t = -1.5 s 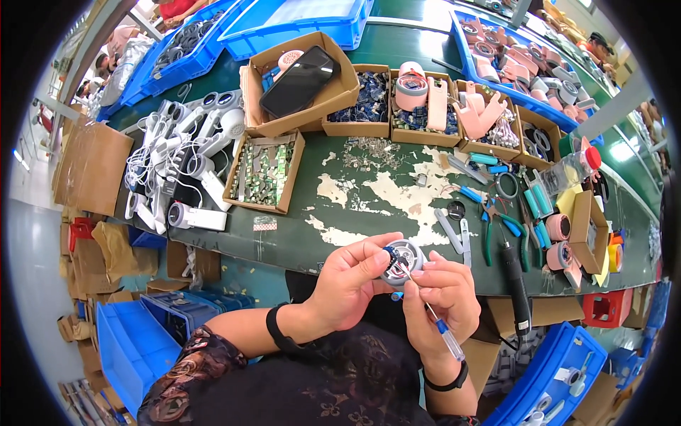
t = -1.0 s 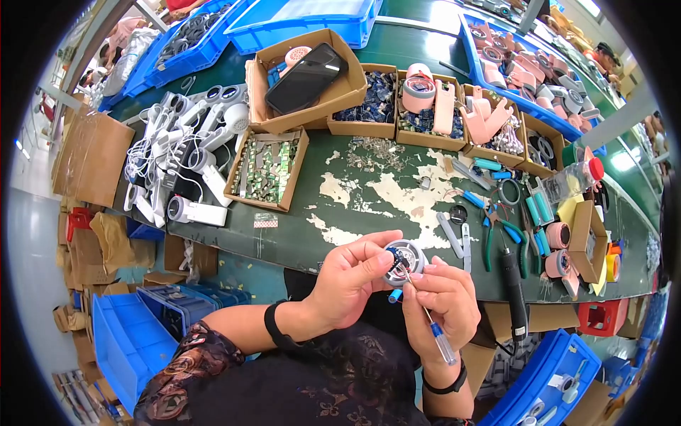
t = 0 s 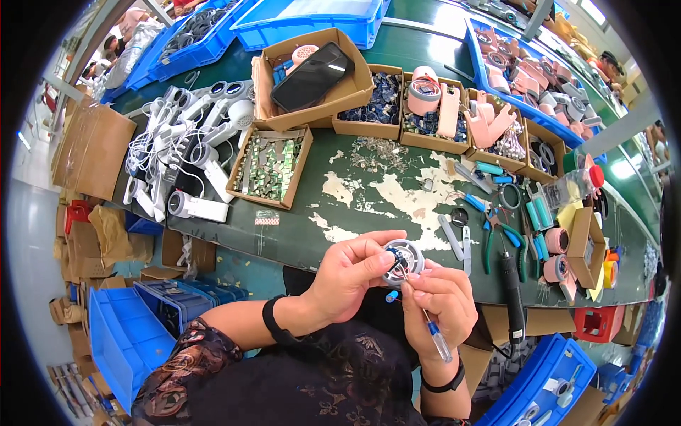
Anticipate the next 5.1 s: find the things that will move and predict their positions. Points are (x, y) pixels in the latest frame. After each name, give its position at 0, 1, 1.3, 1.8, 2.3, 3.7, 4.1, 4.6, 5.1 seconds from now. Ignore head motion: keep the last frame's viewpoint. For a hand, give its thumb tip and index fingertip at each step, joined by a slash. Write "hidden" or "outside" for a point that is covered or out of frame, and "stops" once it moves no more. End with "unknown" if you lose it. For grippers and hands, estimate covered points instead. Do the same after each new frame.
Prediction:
white and grey handheld fan housing with wired circuit board: (402, 263) (398, 263) (397, 264) (387, 263) (388, 261) (373, 251) (375, 252) (373, 271) (376, 297)
screwdriver with clear and blue handle: (431, 325) (433, 321) (433, 326) (424, 328) (429, 330) (396, 314) (392, 311) (442, 331) (435, 336)
left hand: (386, 253)/(386, 268) (384, 255)/(389, 267) (385, 260)/(389, 271) (374, 262)/(379, 270) (373, 257)/(380, 265) (353, 288)/(352, 275) (352, 283)/(354, 270) (338, 245)/(356, 251) (360, 263)/(373, 274)
right hand: (402, 283)/(420, 298) (399, 281)/(422, 299) (396, 284)/(422, 302) (387, 284)/(410, 300) (390, 282)/(416, 303) (370, 290)/(378, 283) (371, 287)/(376, 286) (379, 307)/(404, 305) (388, 309)/(415, 317)

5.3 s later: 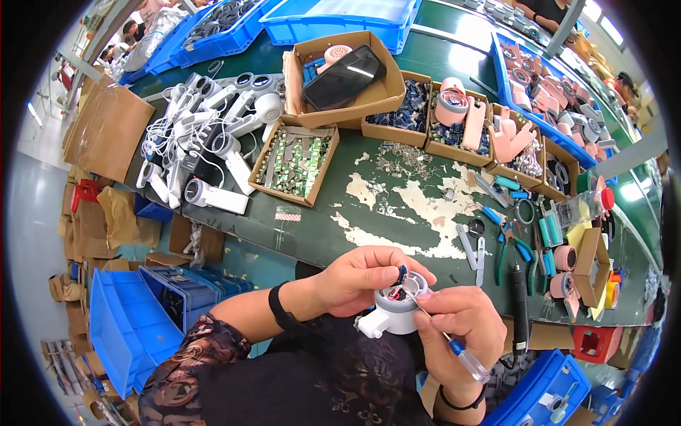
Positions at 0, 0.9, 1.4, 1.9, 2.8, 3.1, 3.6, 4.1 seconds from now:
white and grey handheld fan housing with wired circuit board: (399, 304) (400, 307) (402, 312) (398, 318) stops
screwdriver with clear and blue handle: (452, 342) (473, 321) (473, 324) (469, 325) (470, 331) (469, 331) (468, 328) (469, 324)
left hand: (393, 269)/(402, 279) (411, 281)/(411, 290) (411, 285)/(408, 295) (409, 285)/(406, 296) (413, 288)/(414, 301) (413, 288)/(417, 301) (410, 287)/(417, 298) (408, 283)/(421, 297)
right hand: (413, 313)/(438, 320) (432, 316)/(455, 316) (432, 318)/(458, 317) (428, 321)/(455, 318) (424, 329)/(452, 324) (424, 326)/(451, 323) (427, 321)/(450, 319) (429, 316)/(454, 316)

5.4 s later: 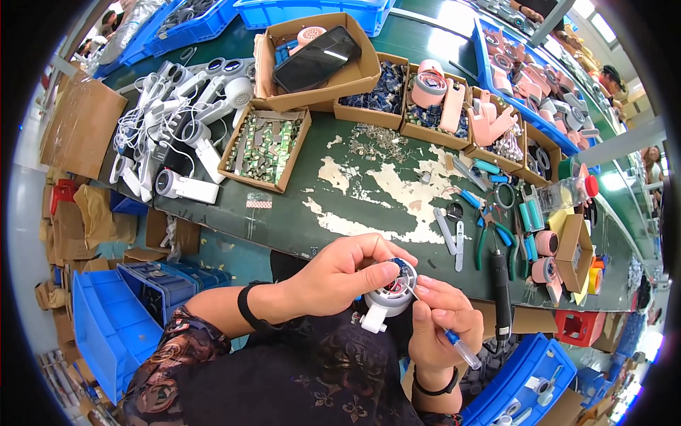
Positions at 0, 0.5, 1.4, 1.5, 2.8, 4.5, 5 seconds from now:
white and grey handheld fan housing with wired circuit board: (389, 291) (388, 291) (386, 292) (386, 292) (393, 271) stops
screwdriver with clear and blue handle: (448, 332) (447, 331) (426, 345) (431, 343) (413, 339) stops
left hand: (394, 267)/(399, 273) (394, 267)/(396, 275) (394, 264)/(399, 276) (394, 264)/(399, 276) (389, 261)/(381, 272) (385, 248)/(382, 269) (386, 251)/(375, 271)
right hand: (412, 302)/(441, 312) (409, 301)/(437, 311) (397, 304)/(423, 322) (398, 304)/(425, 321) (395, 297)/(416, 320) (391, 291)/(413, 313) (388, 294)/(411, 315)

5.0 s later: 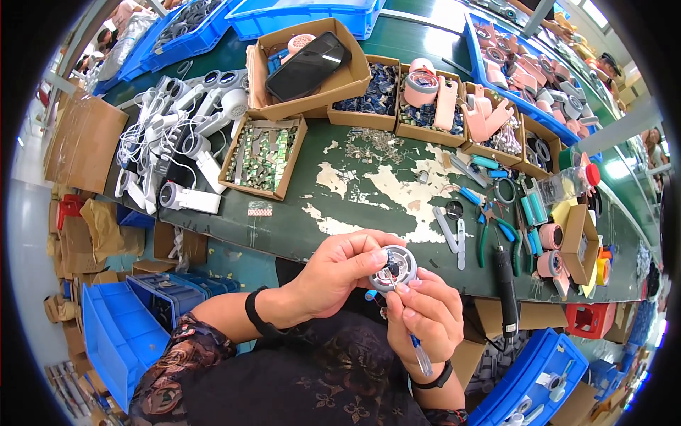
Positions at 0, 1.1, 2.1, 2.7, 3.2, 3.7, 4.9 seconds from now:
white and grey handheld fan housing with wired circuit board: (393, 269) (392, 264) (370, 255) (370, 262) (369, 262) (369, 262) (357, 244)
screwdriver with clear and blue handle: (413, 338) (417, 342) (453, 325) (451, 303) (444, 308) (441, 306) (473, 298)
left hand: (383, 253)/(373, 273) (373, 247)/(378, 264) (360, 293)/(358, 281) (359, 285)/(364, 293) (361, 288)/(365, 296) (361, 287)/(368, 298) (353, 276)/(357, 280)
right hand: (386, 295)/(410, 315) (387, 296)/(416, 317) (418, 311)/(432, 300) (413, 300)/(427, 293) (407, 305)/(422, 298) (405, 303)/(419, 298) (427, 295)/(447, 286)

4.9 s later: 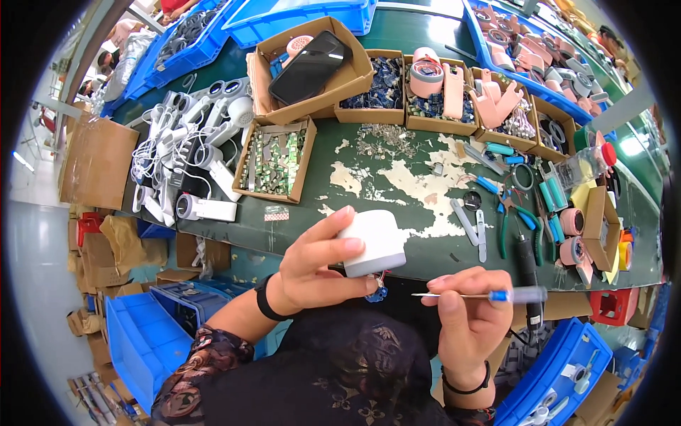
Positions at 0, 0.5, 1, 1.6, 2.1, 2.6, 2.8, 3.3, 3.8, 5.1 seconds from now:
white and grey handheld fan housing with wired circuit board: (373, 244) (390, 243) (398, 247) (401, 252) (404, 252) (382, 241) (380, 236) (384, 229) (390, 226) (390, 235)
screwdriver with clear and blue handle: (491, 296) (412, 242) (418, 235) (428, 227) (440, 227) (453, 208) stops
green-handled cutting pliers: (514, 218) (514, 218) (514, 218) (514, 218) (514, 218) (514, 218) (514, 218) (519, 209) (509, 279) (417, 292)
left hand: (371, 276)/(374, 280) (371, 239)/(379, 241) (385, 237)/(389, 248) (390, 236)/(395, 248) (394, 241)/(396, 254) (361, 223)/(369, 230) (357, 221)/(367, 227) (362, 221)/(373, 221) (369, 222)/(378, 218) (381, 239)/(384, 238)
right hand: (446, 293)/(466, 283) (404, 269)/(407, 253) (405, 259)/(405, 252) (407, 256)/(405, 258) (409, 255)/(407, 257) (457, 224)/(470, 218) (495, 230)/(519, 216) (508, 216)/(516, 224) (530, 299)/(497, 237) (432, 282)/(410, 292)

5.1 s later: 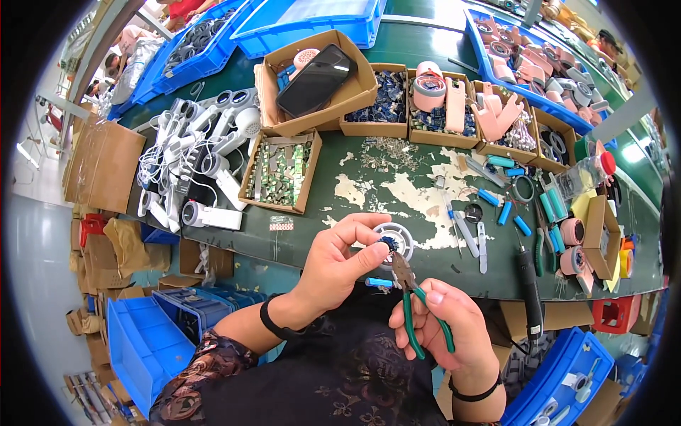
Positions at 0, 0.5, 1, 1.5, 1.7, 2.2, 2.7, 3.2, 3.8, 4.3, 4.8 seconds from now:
green-handled cutting pliers: (416, 300) (417, 303) (415, 305) (415, 307) (415, 307) (415, 314) (418, 307) (423, 310) (416, 312) (414, 310) (413, 325)
left hand: (383, 249)/(385, 249) (383, 251)/(386, 251) (381, 251)/(385, 250) (382, 252)/(387, 251) (384, 255)/(389, 249) (385, 260)/(387, 247) (369, 240)/(378, 235) (368, 236)/(382, 242) (375, 234)/(384, 253) (375, 237)/(384, 252) (369, 275)/(370, 262)
right hand: (432, 291)/(410, 300) (431, 291)/(409, 302) (427, 293)/(405, 301) (427, 294)/(403, 302) (424, 294)/(401, 304) (412, 298)/(398, 312) (418, 290)/(394, 294) (426, 291)/(393, 296) (432, 293)/(394, 301) (431, 292)/(393, 299) (422, 317)/(402, 323)

